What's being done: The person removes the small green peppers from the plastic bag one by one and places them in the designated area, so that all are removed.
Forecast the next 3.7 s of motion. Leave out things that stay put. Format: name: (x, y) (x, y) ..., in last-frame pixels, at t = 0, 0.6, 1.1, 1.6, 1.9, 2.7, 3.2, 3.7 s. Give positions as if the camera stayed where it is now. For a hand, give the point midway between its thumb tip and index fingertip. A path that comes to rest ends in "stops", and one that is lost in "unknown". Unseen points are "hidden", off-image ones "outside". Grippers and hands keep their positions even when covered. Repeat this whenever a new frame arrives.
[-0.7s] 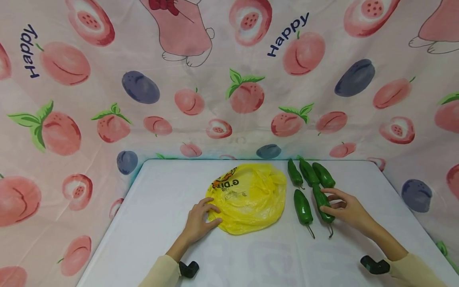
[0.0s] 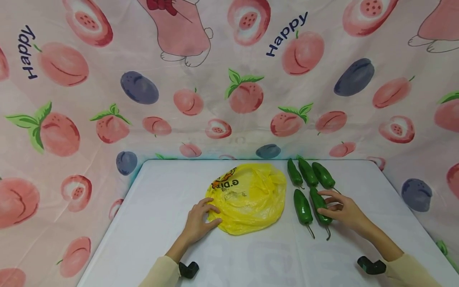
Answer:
left hand: (222, 216) (222, 216) (222, 216) (222, 216) (222, 216) (222, 213) (211, 204) (201, 200)
right hand: (318, 200) (319, 203) (317, 203) (317, 204) (317, 204) (318, 203) (325, 194) (326, 186)

